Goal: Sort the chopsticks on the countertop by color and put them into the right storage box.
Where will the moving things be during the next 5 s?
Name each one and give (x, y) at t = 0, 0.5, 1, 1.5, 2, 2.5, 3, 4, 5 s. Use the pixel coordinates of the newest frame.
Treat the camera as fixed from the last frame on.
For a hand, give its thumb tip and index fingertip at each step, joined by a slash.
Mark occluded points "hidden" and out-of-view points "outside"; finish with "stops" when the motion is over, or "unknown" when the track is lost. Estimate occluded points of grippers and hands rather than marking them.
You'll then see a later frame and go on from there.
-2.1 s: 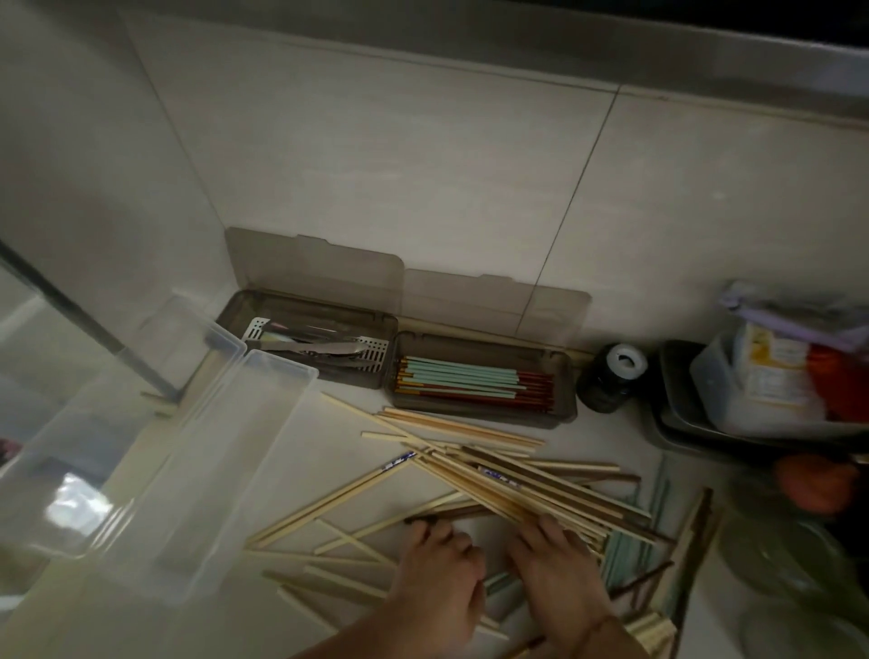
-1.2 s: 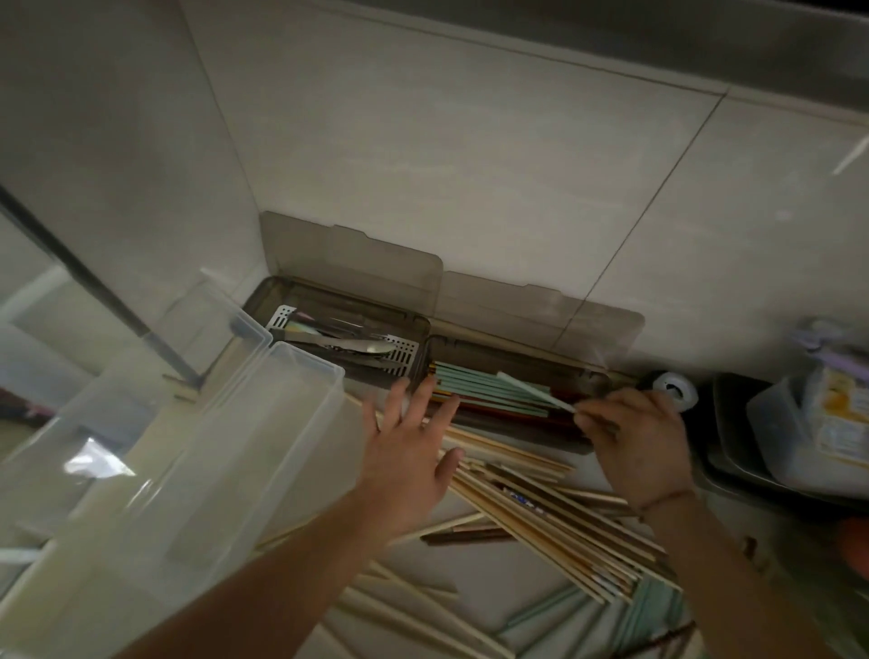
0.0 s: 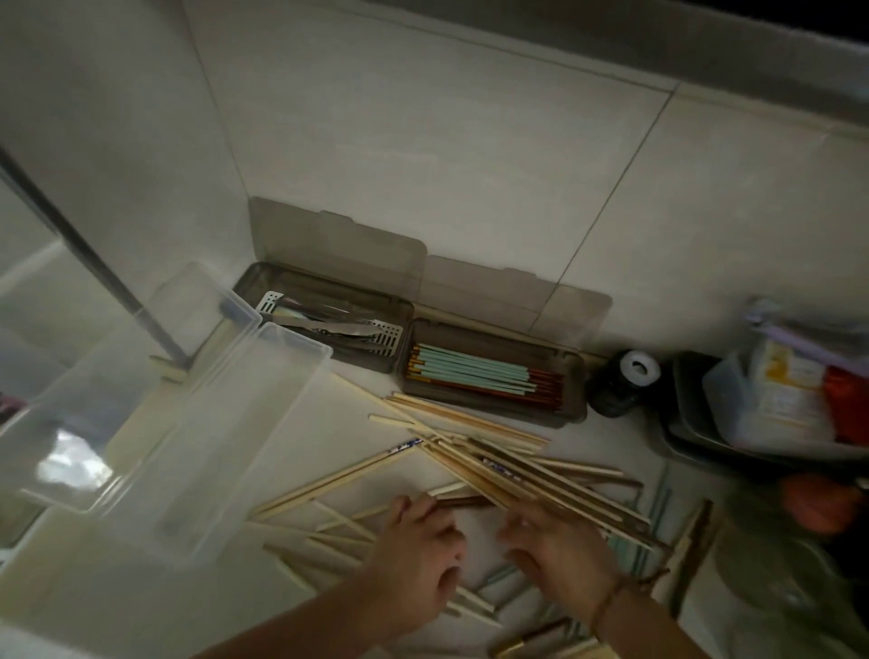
mint green chopstick: (497, 575) (497, 575) (470, 550) (464, 456) (480, 386) hidden hidden hidden hidden
mint green chopstick: hidden hidden hidden (503, 574) (503, 574) (503, 574) (510, 558) (465, 385) hidden
left hand: (456, 584)/(452, 564) (437, 600)/(435, 578) (469, 560)/(457, 557) (419, 446)/(416, 432) (435, 432)/(437, 378) (436, 442)/(436, 381) (496, 587)/(484, 560) (431, 425)/(424, 372) (506, 620)/(481, 591)
right hand: (512, 564)/(503, 560) (523, 582)/(524, 581) (476, 551)/(474, 544) (518, 468)/(511, 463) (514, 387)/(510, 380) (508, 522)/(503, 518) (527, 558)/(521, 556) (495, 388)/(492, 387) (555, 623)/(550, 599)

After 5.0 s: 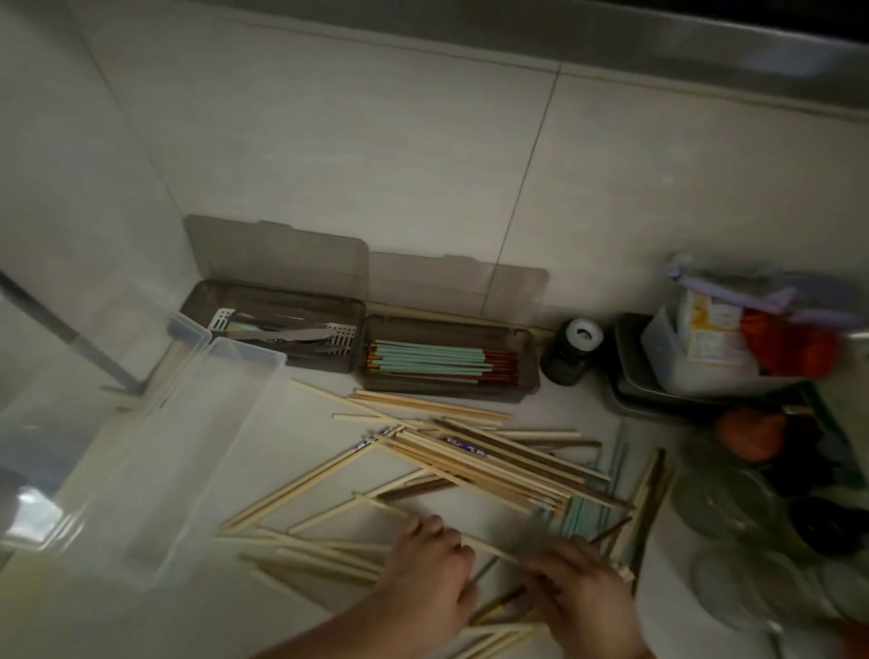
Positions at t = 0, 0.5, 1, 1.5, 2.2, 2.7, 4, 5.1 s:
mint green chopstick: (486, 568) (507, 563) (478, 553) (448, 366) (436, 365) hidden hidden hidden
dark red gold-tipped chopstick: (543, 576) (543, 576) (543, 576) (543, 576) (543, 576) (541, 587) (424, 365) hidden
mint green chopstick: (529, 549) (529, 549) (529, 549) (529, 549) (529, 549) (529, 549) (529, 549) (538, 534)
pale wooden chopstick: (441, 530) (457, 511) stops
left hand: (481, 587)/(458, 565) (478, 582)/(462, 562) (439, 537)/(430, 543) (393, 367)/(394, 363) (441, 463)/(435, 445) (508, 604)/(489, 579) (377, 398)/(359, 355) (530, 573)/(502, 552)
right hand: (527, 581)/(521, 560) (534, 574)/(532, 543) (511, 554)/(504, 549) (498, 392)/(491, 390) (491, 367)/(488, 358) (545, 565)/(543, 565) (476, 364)/(465, 359) (581, 463)/(567, 456)

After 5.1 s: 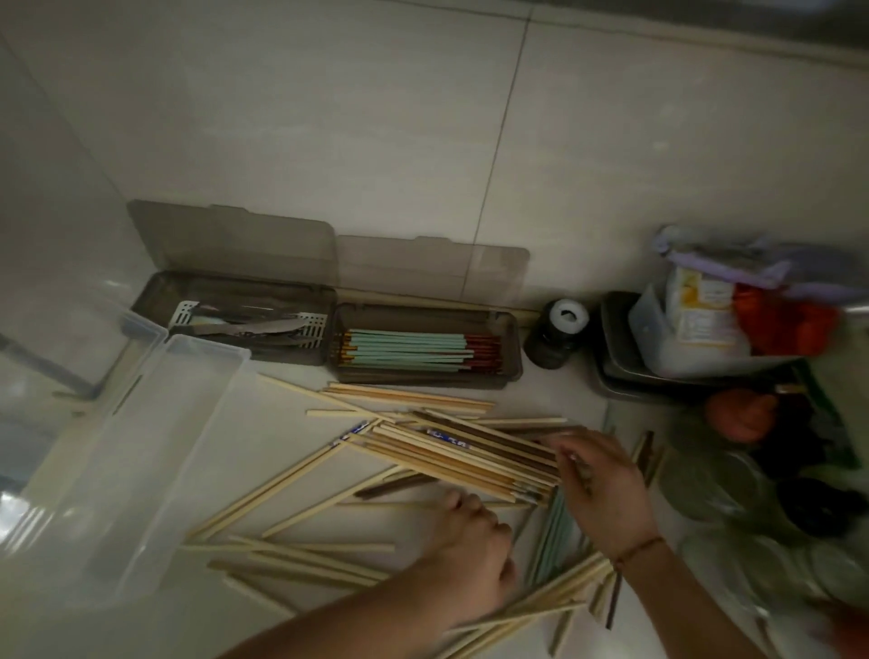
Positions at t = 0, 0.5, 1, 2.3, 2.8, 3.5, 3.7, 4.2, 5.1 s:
mint green chopstick: (521, 527) (477, 533) (437, 350) hidden hidden hidden hidden hidden hidden
mint green chopstick: hidden hidden hidden (567, 493) (562, 507) (537, 529) (493, 548) (433, 410) hidden
left hand: (513, 567)/(486, 545) (453, 532)/(438, 534) (383, 407)/(367, 359) (490, 552)/(484, 511) (488, 570)/(485, 530) (525, 576)/(519, 557) (492, 557)/(505, 547) (369, 392)/(379, 382) (383, 405)/(370, 373)
right hand: (565, 453)/(551, 446) (504, 536)/(494, 530) (486, 357)/(480, 355) (515, 531)/(548, 527) (534, 534)/(549, 535) (518, 542)/(511, 572) (507, 528)/(502, 571) (487, 417)/(479, 418) (535, 368)/(532, 370)

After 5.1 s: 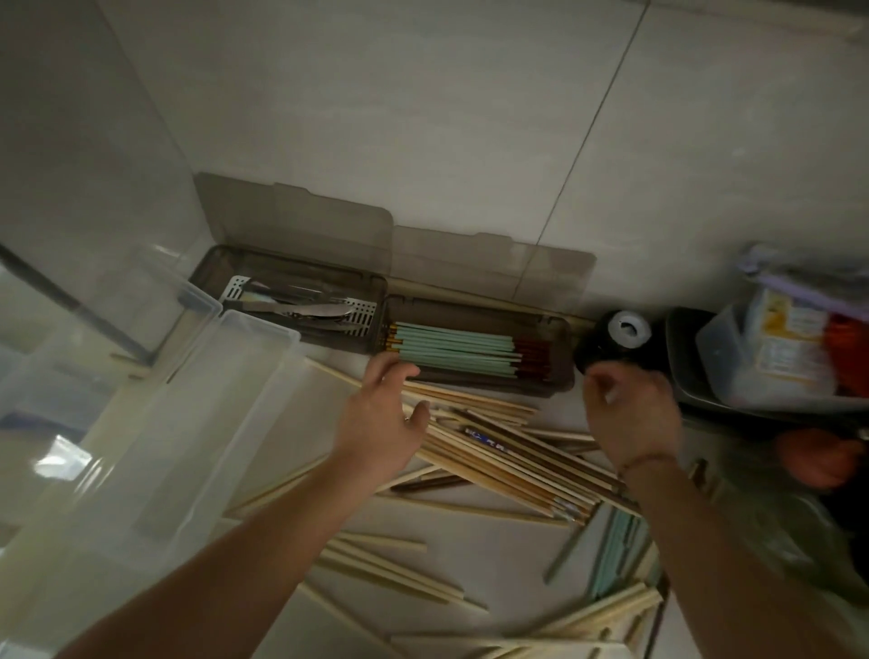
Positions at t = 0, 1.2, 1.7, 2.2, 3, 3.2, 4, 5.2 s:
mint green chopstick: (568, 546) (577, 560) (479, 430) (451, 354) hidden hidden hidden hidden
mint green chopstick: hidden hidden hidden hidden (624, 525) (623, 529) (554, 534) (459, 350)
left hand: (429, 403)/(418, 369) (516, 569)/(528, 570) (421, 404)/(437, 400) (401, 370)/(400, 347) (540, 544)/(543, 521) (546, 570)/(548, 545) (528, 545)/(549, 545) (450, 407)/(454, 395)
right hand: (591, 382)/(586, 383) (546, 547)/(544, 579) (546, 447)/(537, 446) (496, 352)/(488, 354) (581, 537)/(613, 555) (594, 534)/(613, 537) (571, 510)/(576, 536) (519, 332)/(516, 327)

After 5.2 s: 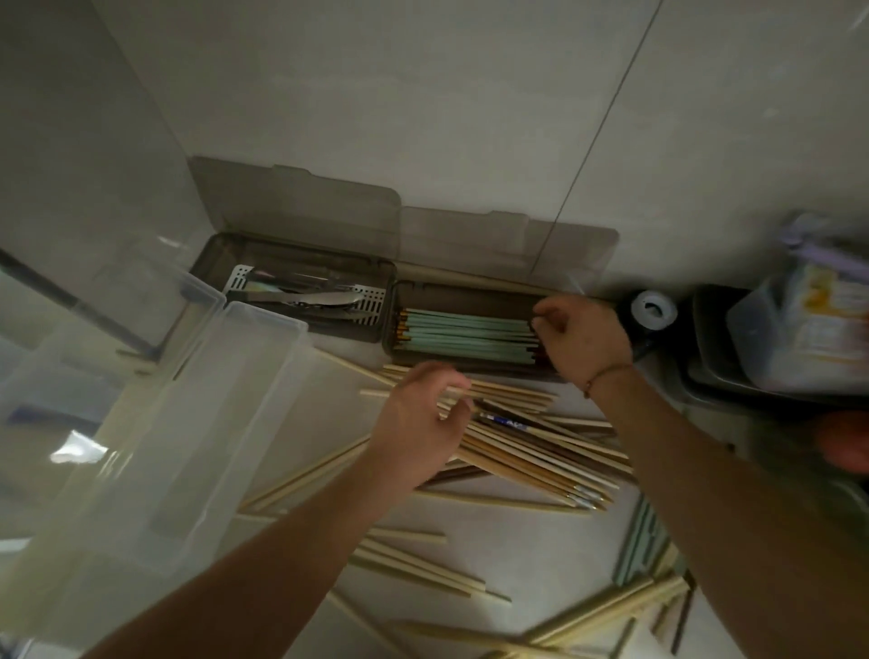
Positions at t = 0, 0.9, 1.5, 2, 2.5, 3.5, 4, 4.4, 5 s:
mint green chopstick: hidden (653, 523) (563, 517) (474, 345) (480, 339) hidden hidden hidden hidden
mint green chopstick: hidden hidden hidden hidden hidden (621, 514) (604, 530) (566, 520) (560, 498)
left hand: (468, 397)/(471, 385) (596, 561)/(585, 553) (540, 499)/(550, 508) (427, 367)/(411, 326) (444, 396)/(437, 357) (607, 574)/(598, 537) (592, 608)/(583, 574) (551, 528)/(574, 528) (577, 528)/(550, 520)
right hand: (537, 316)/(534, 311) (622, 527)/(628, 551) (567, 523)/(566, 504) (533, 346)/(526, 344) (543, 340)/(542, 333) (622, 506)/(639, 518) (614, 490)/(623, 501) (583, 504)/(580, 541) (550, 469)/(555, 494)

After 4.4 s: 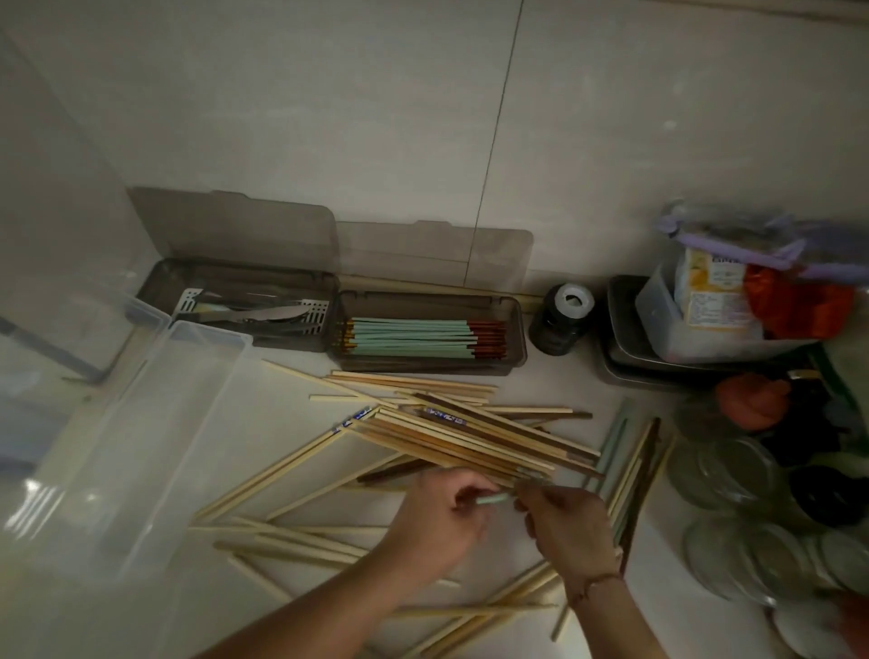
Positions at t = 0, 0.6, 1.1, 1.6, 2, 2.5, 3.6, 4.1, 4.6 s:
mint green chopstick: (500, 496) (481, 469) (428, 397) (414, 332) hidden hidden hidden hidden hidden
mint green chopstick: (612, 448) (612, 448) (612, 448) (612, 448) (612, 448) (612, 465) (421, 378) (379, 324) hidden
left hand: (486, 505)/(504, 500) (491, 491)/(469, 488) (369, 389)/(384, 384) (388, 352)/(390, 327) (410, 387)/(408, 341) (517, 509)/(522, 469) (383, 383)/(397, 371) (352, 358)/(350, 337) (463, 469)/(468, 449)
right hand: (517, 481)/(515, 514) (475, 446)/(479, 467) (478, 396)/(461, 385) (443, 328)/(438, 328) (529, 346)/(527, 338) (577, 497)/(598, 505) (498, 400)/(490, 399) (445, 330)/(444, 330) (608, 471)/(613, 486)

